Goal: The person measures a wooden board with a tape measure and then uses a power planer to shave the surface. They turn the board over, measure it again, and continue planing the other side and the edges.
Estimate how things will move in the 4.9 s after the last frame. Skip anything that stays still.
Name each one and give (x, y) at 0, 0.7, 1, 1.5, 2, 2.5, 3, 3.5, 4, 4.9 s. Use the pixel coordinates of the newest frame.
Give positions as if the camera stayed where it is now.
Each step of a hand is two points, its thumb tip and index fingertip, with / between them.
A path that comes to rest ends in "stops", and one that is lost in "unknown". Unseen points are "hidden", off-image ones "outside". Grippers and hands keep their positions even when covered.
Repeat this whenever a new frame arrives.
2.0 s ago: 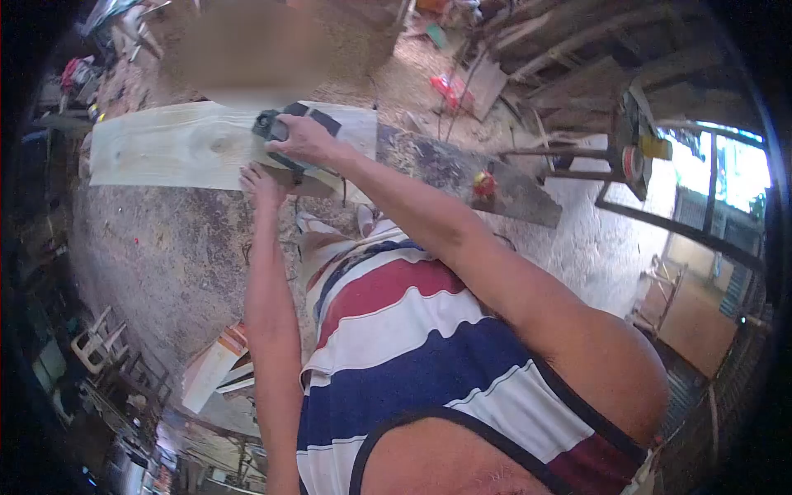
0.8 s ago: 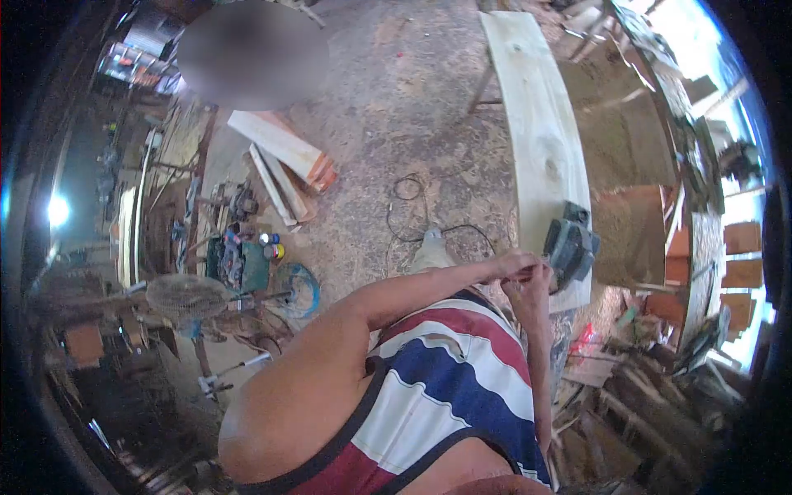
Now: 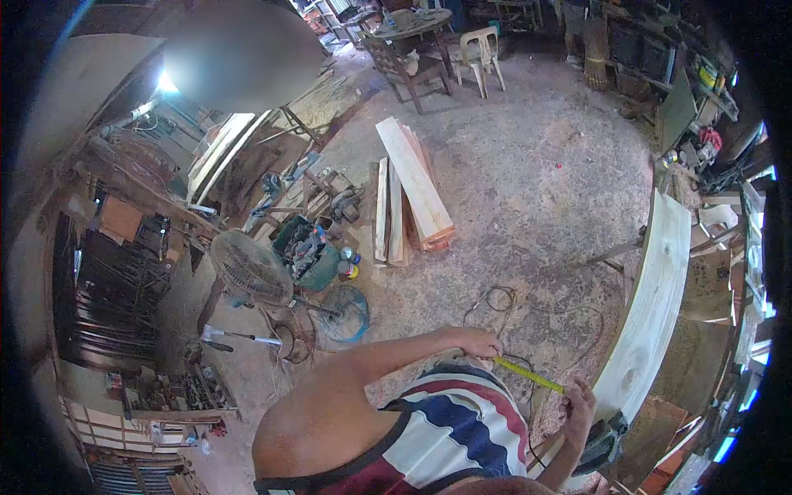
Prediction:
orange tape measure with yellow blade: (491, 355) (519, 318) (564, 288) (617, 280) (629, 263) (615, 250) (597, 247) (593, 261) (599, 263) (603, 264)
left hand: (493, 357)/(495, 356) (519, 327)/(513, 329) (563, 296)/(556, 301) (613, 291)/(608, 293) (625, 274)/(616, 278) (610, 261)/(603, 256) (591, 255)/(584, 256) (587, 267)/(582, 267) (591, 268)/(585, 269) (593, 269)/(591, 271)
right hand: (571, 390)/(574, 380) (589, 404)/(605, 404) (586, 403)/(596, 406) (639, 284)/(630, 290) (653, 276)/(638, 281) (687, 279)/(673, 287) (649, 279)/(644, 280) (657, 297)/(647, 300) (631, 342)/(662, 331) (632, 340)/(661, 332)

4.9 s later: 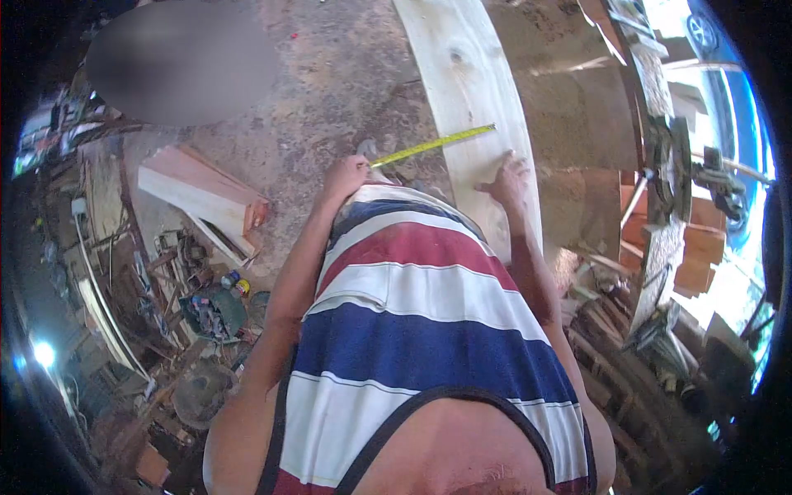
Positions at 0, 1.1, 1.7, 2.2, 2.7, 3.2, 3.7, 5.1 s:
orange tape measure with yellow blade: (364, 167) (375, 170) (382, 168) (388, 165) (386, 167) (385, 169) (388, 167) (464, 89)
left hand: (365, 168)/(367, 166) (375, 171)/(379, 165) (391, 170)/(379, 174) (394, 169)/(380, 173) (392, 170)/(379, 176) (393, 172)/(382, 176) (393, 170)/(378, 177) (468, 86)/(470, 73)
right hand: (478, 189)/(514, 153) (473, 137)/(458, 142) (461, 163)/(474, 151) (483, 188)/(512, 166) (448, 165)/(483, 134) (439, 162)/(478, 128) (439, 162)/(477, 128) (500, 196)/(522, 176)

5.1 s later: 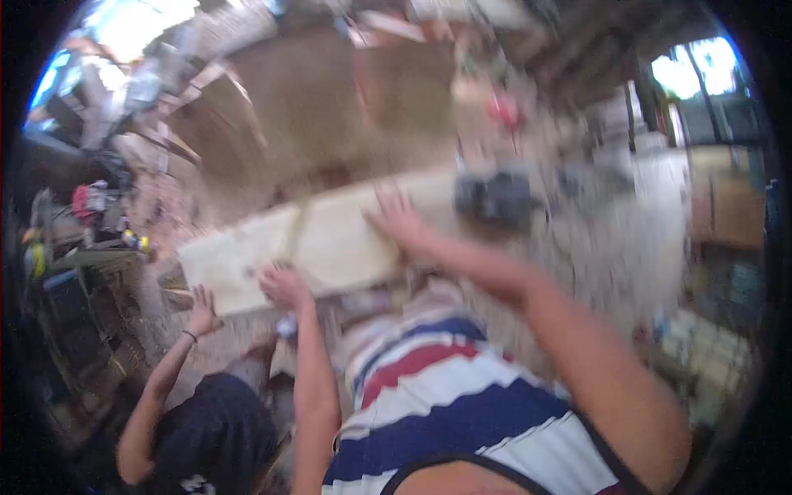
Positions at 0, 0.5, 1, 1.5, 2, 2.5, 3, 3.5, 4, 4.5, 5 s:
orange tape measure with yellow blade: (282, 269) (274, 280) (373, 281) (404, 312) (424, 318) (493, 309) (514, 293) (480, 277) (570, 230) (589, 196) (582, 197)
left hand: (279, 264)/(266, 264) (275, 278)/(267, 277) (363, 266)/(372, 260) (380, 298)/(383, 300) (339, 288)/(345, 282) (454, 274)/(454, 269) (394, 215)/(395, 208) (472, 268)/(465, 246) (439, 252)/(411, 235) (453, 252)/(414, 239) (456, 248)/(416, 236)
right hand: (387, 229)/(364, 208) (383, 231)/(364, 215) (369, 279)/(369, 257) (400, 320)/(403, 297) (422, 319)/(424, 298) (489, 313)/(486, 298) (499, 297)/(498, 280) (476, 282)/(481, 258) (566, 233)/(571, 221) (580, 196)/(589, 186) (578, 202)/(584, 187)

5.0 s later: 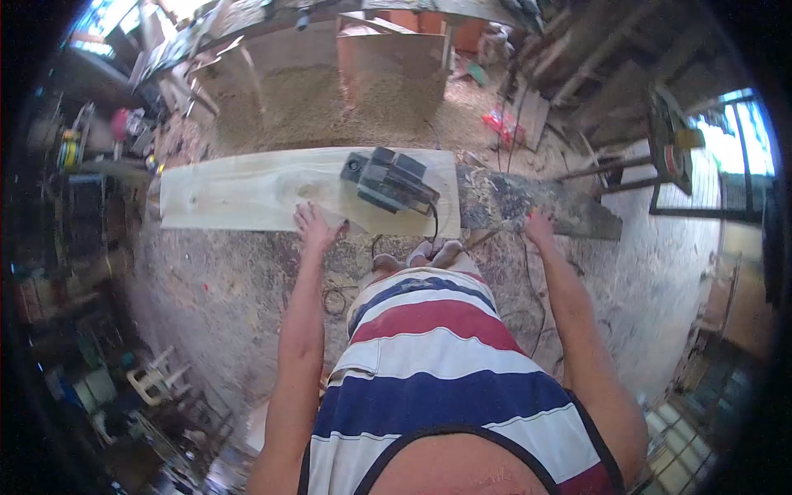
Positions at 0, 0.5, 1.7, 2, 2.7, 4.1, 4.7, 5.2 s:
orange tape measure with yellow blade: (532, 215) (392, 262) (484, 154) (487, 148) (402, 278) (403, 269) (408, 267) (401, 284)
left hand: (343, 222)/(309, 200) (384, 250)/(392, 245) (381, 313)/(376, 309) (385, 314)/(382, 308) (402, 279)/(398, 275) (402, 268)/(400, 268) (412, 270)/(408, 265) (397, 277)/(393, 268)
right hand: (524, 219)/(538, 205) (393, 250)/(384, 256) (483, 144)/(486, 148) (481, 141)/(481, 147) (478, 157)/(476, 162) (454, 207)/(462, 157) (476, 157)/(471, 159) (439, 204)/(435, 206)

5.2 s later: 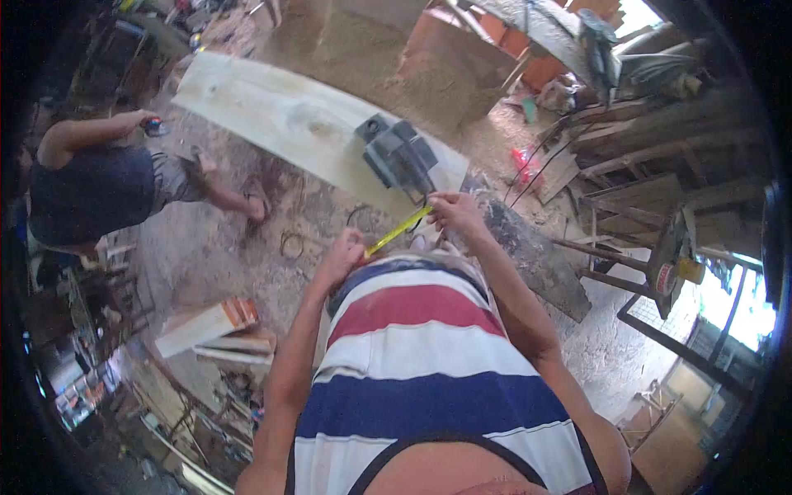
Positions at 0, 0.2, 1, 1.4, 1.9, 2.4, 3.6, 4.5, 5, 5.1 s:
orange tape measure with yellow blade: (361, 256) (350, 259) (328, 261) (313, 272) (311, 276) (383, 301) (479, 303) (512, 281) (528, 249) (525, 255)
left hand: (361, 248)/(360, 238) (351, 260)/(346, 246) (326, 260)/(326, 250) (308, 264)/(313, 251) (318, 265)/(324, 258) (390, 278)/(384, 262) (480, 306)/(476, 294) (515, 297)/(505, 276) (517, 274)/(528, 255) (518, 284)/(528, 263)
right hand: (434, 200)/(429, 201) (482, 179)/(476, 179) (402, 206)/(398, 207) (436, 194)/(434, 189) (355, 244)/(352, 246) (446, 271)/(437, 272) (488, 298)/(475, 306) (516, 276)/(506, 281) (530, 258)/(528, 252) (534, 256)/(544, 246)

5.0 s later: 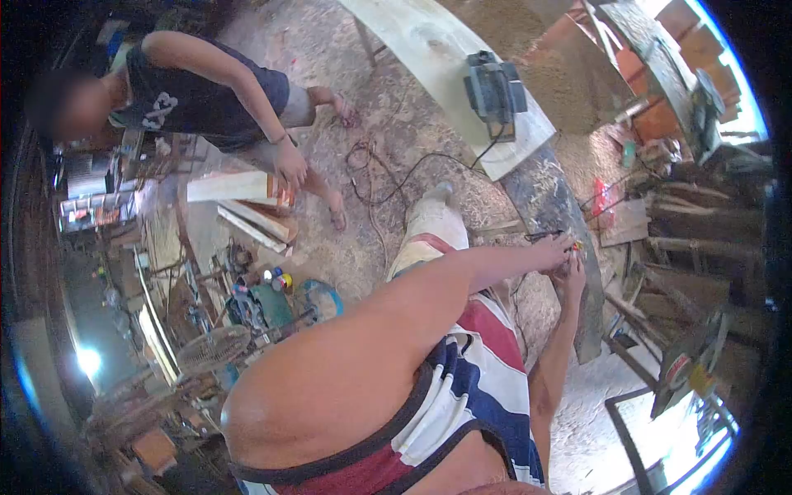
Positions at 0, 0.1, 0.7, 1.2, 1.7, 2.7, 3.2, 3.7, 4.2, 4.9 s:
dark green power planer: (495, 92) (495, 92) (491, 86) (504, 159) (444, 88) (402, 31) (450, 76) (384, 7) outside (503, 168)
left hand: (552, 267)/(571, 254) (550, 270)/(569, 255) (468, 183)/(466, 176) (364, 232)/(362, 235) (356, 220)/(365, 235) (324, 134)/(328, 154) (339, 130)/(340, 137) (321, 114)/(333, 126) (310, 108)/(316, 118) (370, 111)/(370, 106)
right hand: (572, 254)/(573, 252) (577, 256)/(589, 254) (477, 68)/(496, 62) (498, 150)/(500, 132) (424, 73)/(426, 60) (381, 16)/(383, 6) (433, 57)/(437, 45) outside outside (493, 153)/(503, 138)

